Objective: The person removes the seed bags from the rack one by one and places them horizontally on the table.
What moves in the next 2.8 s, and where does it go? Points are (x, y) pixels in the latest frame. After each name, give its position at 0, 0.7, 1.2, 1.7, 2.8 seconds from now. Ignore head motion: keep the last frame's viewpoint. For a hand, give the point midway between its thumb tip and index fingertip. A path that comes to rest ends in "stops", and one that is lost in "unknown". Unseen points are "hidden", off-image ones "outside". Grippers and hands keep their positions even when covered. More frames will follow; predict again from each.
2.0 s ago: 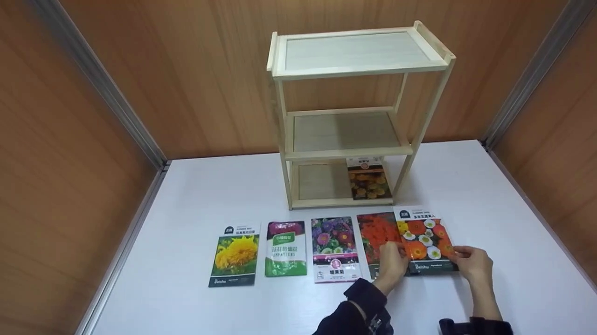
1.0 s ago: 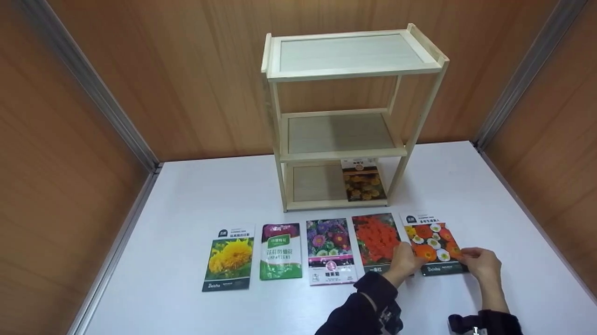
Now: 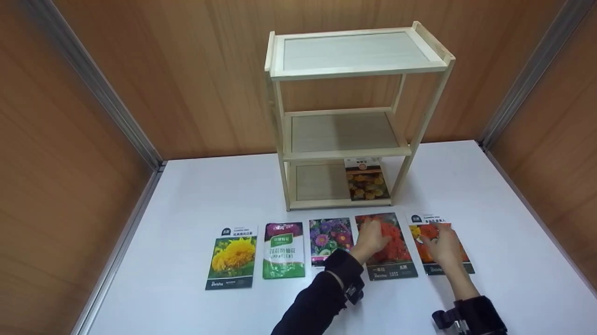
orange marigold seed bag: (366, 179) (366, 179) (364, 178) (365, 180) (349, 186)
left hand: (382, 236) (350, 205) (350, 200) (353, 206) (336, 205)
right hand: (423, 230) (371, 198) (370, 187) (367, 193) (368, 192)

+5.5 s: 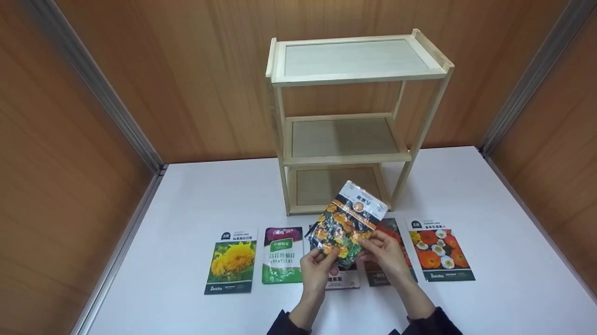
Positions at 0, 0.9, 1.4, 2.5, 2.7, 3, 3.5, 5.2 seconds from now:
orange marigold seed bag: (347, 223) (350, 246) (344, 234) (346, 241) (344, 245) (352, 259) (360, 265) hidden
left hand: (332, 248) (323, 261) (319, 244) (331, 255) (328, 258) (330, 269) (334, 270) unknown
right hand: (356, 237) (380, 239) (374, 238) (367, 252) (370, 255) (370, 253) (377, 256) unknown

